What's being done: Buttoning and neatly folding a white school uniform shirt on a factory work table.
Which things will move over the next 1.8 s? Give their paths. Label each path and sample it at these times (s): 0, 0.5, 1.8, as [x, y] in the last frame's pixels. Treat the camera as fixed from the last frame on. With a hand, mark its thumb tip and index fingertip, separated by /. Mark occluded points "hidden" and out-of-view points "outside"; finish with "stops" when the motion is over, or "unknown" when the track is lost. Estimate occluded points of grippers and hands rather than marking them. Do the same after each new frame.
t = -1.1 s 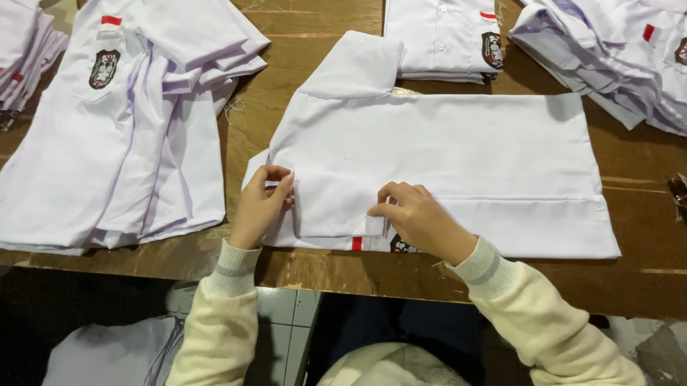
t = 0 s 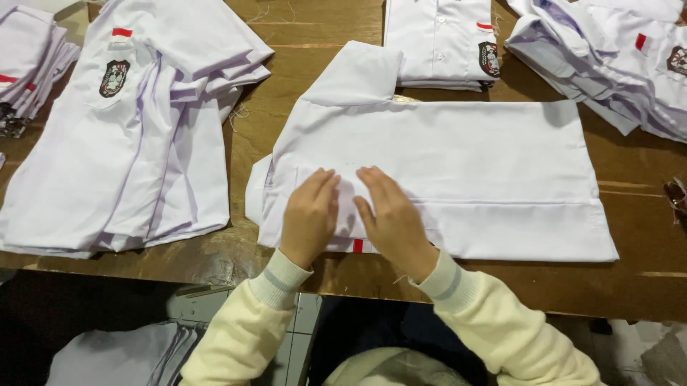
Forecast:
left hand: [332, 192]/[335, 177] [344, 207]/[334, 174] [382, 220]/[391, 192]
right hand: [357, 196]/[360, 173] [333, 223]/[348, 182] [390, 236]/[392, 208]

